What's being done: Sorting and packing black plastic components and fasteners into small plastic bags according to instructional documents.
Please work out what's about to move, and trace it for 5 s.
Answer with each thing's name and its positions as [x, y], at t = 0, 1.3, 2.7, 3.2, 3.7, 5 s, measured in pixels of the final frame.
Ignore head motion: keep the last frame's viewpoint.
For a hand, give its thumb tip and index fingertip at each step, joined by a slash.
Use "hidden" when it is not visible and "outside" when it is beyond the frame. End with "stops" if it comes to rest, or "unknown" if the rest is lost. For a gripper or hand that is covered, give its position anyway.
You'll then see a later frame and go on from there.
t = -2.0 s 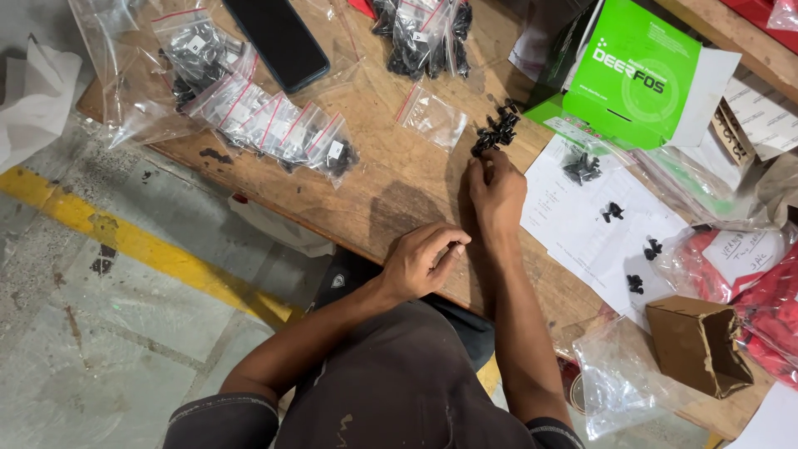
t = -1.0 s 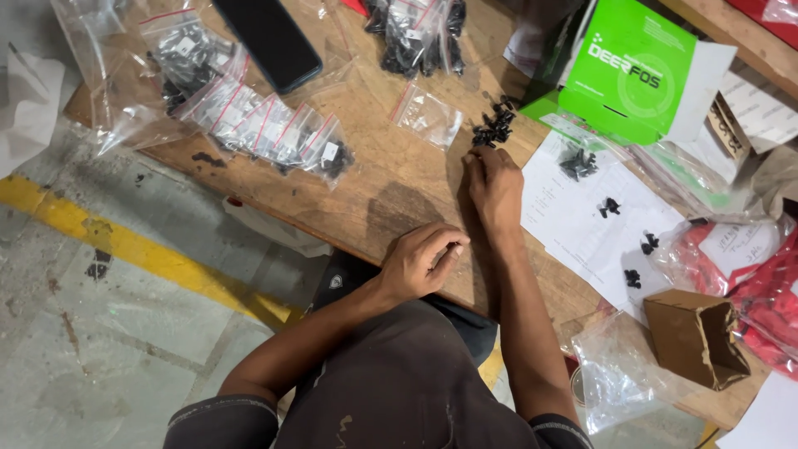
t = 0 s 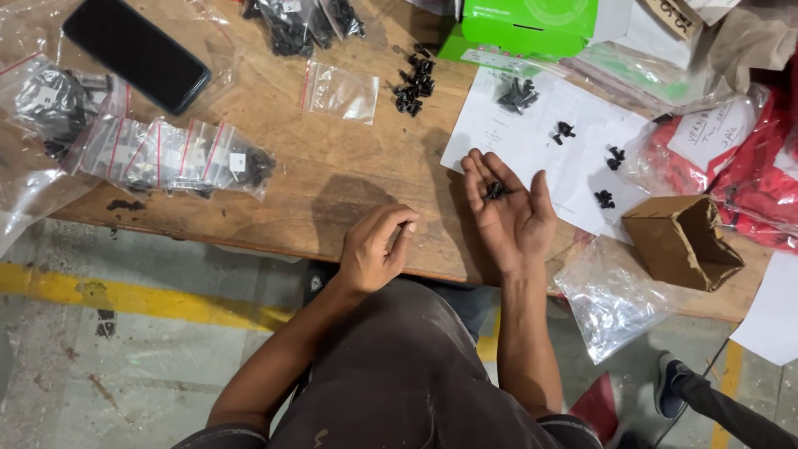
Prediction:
bunch of black screws: [495, 191] [523, 168] stops
left hand: [413, 223]/[413, 212] [417, 223]/[417, 215] [401, 232]/[403, 227] [412, 235]/[414, 227] unknown
right hand: [550, 171]/[490, 156] [521, 185]/[537, 163] [445, 101]/[451, 91] [442, 93]/[445, 80] [454, 88]/[452, 77] [453, 87]/[446, 93]

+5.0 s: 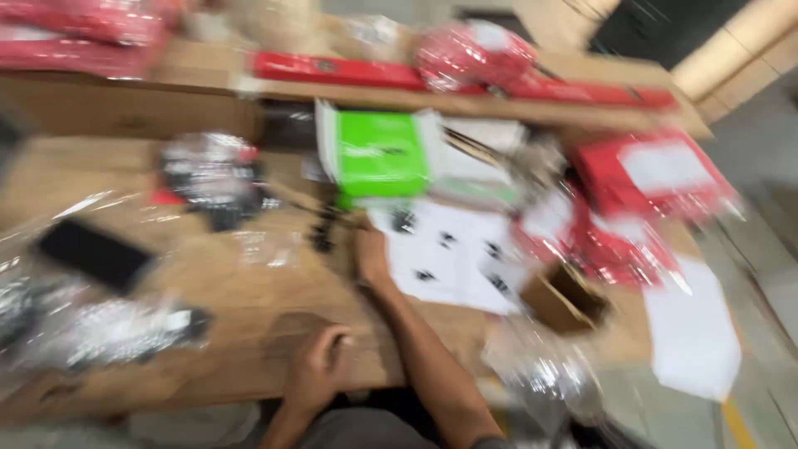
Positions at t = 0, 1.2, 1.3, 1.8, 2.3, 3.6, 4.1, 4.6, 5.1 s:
bunch of black screws: hidden hidden hidden hidden [361, 230] hidden [422, 321] [413, 317] [411, 309]
right hand: [358, 228]/[355, 234] [372, 209]/[353, 213] [355, 221]/[353, 219] [333, 245]/[332, 235] [364, 232]/[360, 228] [409, 320]/[422, 294] [430, 341]/[459, 303] [412, 329]/[421, 306] [404, 320]/[416, 292]

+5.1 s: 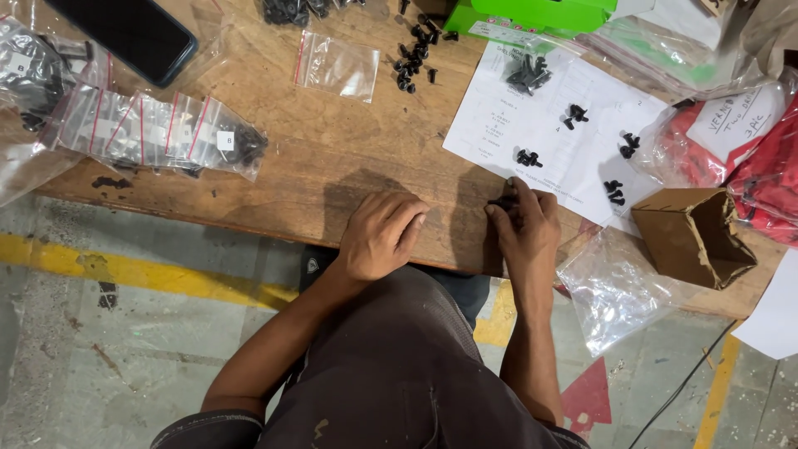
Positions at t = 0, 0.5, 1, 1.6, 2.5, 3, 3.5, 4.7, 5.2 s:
bunch of black screws: [504, 201] [506, 194] [477, 187] [478, 176] [469, 183] stops
bunch of black screws: hidden hidden hidden hidden hidden hidden [443, 87] hidden [439, 115]
right hand: [490, 210]/[516, 180] [491, 197]/[511, 179] [456, 190]/[474, 172] [469, 183]/[479, 166] [461, 80]/[455, 75] [410, 85]/[413, 72] [455, 64]/[443, 65] [403, 84]/[405, 71] [493, 96]/[444, 78]

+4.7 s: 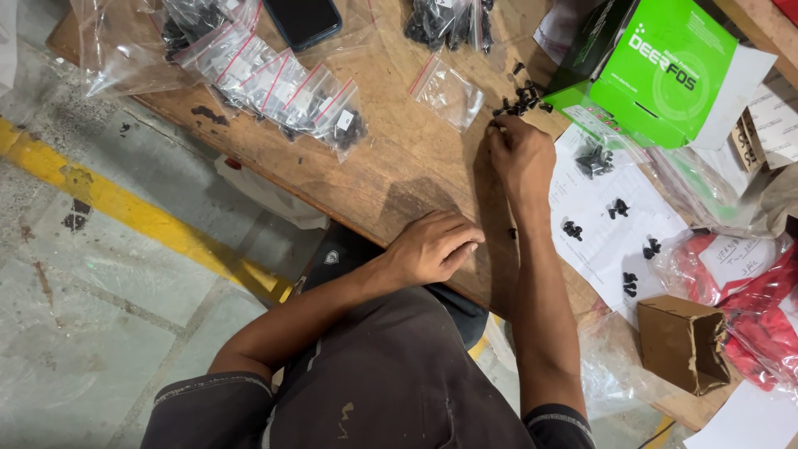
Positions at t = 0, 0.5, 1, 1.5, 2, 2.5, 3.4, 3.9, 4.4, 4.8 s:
bunch of black screws: [512, 233] [512, 233] [512, 233] [512, 233] [512, 233] [512, 233] [537, 247] [537, 228] stops
bunch of black screws: hidden [531, 166] [540, 227] [559, 253] [576, 276] [591, 295] [587, 290] [583, 277] stops
left hand: [473, 247]/[479, 237] [474, 248]/[480, 237] [480, 252]/[485, 241] [481, 253]/[487, 244] [481, 253]/[486, 244] [476, 256]/[481, 245] [521, 254]/[547, 234] [503, 257]/[522, 231] [474, 248]/[480, 233] [402, 290]/[412, 276]
right hand: [495, 129]/[499, 120] [583, 166]/[542, 137] [596, 230]/[547, 204] [616, 301]/[622, 287] [583, 282]/[598, 263] [610, 328]/[645, 311] [580, 296]/[592, 281] [589, 297]/[612, 281] [495, 160]/[501, 141] [423, 67]/[434, 61]

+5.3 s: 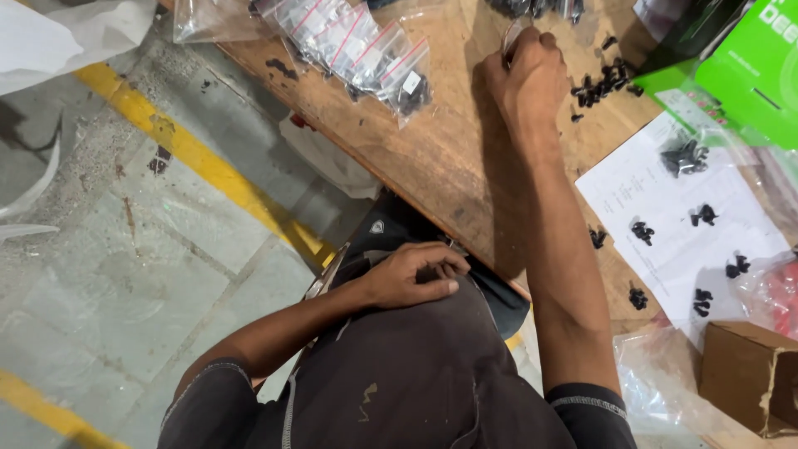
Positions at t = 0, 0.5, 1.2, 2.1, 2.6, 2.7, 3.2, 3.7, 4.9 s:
small clear zip bag: [514, 40] [496, 180] [470, 234] [502, 184] [514, 190] [516, 193] [522, 200] [525, 194] [537, 180]
left hand: [453, 285]/[464, 268] [451, 249]/[448, 239] [478, 234]/[480, 221] [477, 203]/[477, 188] [478, 205]/[479, 201] [480, 205]/[479, 201] [491, 207]/[492, 197] [508, 210]/[502, 199] [519, 192]/[561, 154]
right hand: [504, 55]/[519, 53] [530, 196]/[523, 191] [495, 238]/[493, 222] [507, 212]/[508, 210] [501, 224]/[508, 218] [499, 226]/[503, 220] [504, 219]/[507, 221] [507, 220]/[509, 205] [548, 187]/[553, 179]

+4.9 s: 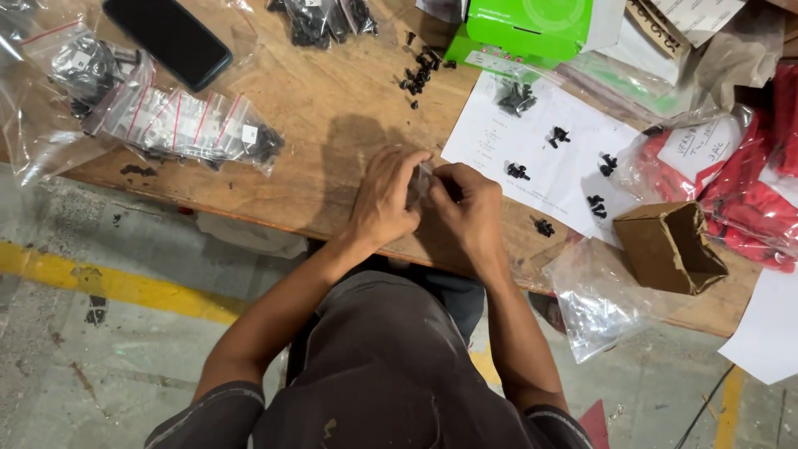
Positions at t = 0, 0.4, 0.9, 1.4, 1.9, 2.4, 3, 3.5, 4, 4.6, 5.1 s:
small clear zip bag: [420, 182] [421, 178] [404, 176] [413, 182] [404, 177] [398, 168] [404, 172] stops
left hand: [417, 197]/[427, 153] [420, 186]/[427, 153] [407, 176]/[412, 151] [406, 194]/[412, 159] [406, 187]/[404, 158] [402, 165]/[402, 148] [432, 181]/[413, 165] [436, 191]/[420, 167] stops
right hand: [432, 184]/[434, 175] [432, 182]/[439, 173] [397, 198]/[405, 177] [410, 195]/[411, 182] [405, 196]/[406, 184] [399, 195]/[396, 178] [527, 199]/[527, 186] [487, 208]/[489, 195] [535, 213]/[529, 201] [497, 194]/[494, 177] [522, 195]/[514, 187]

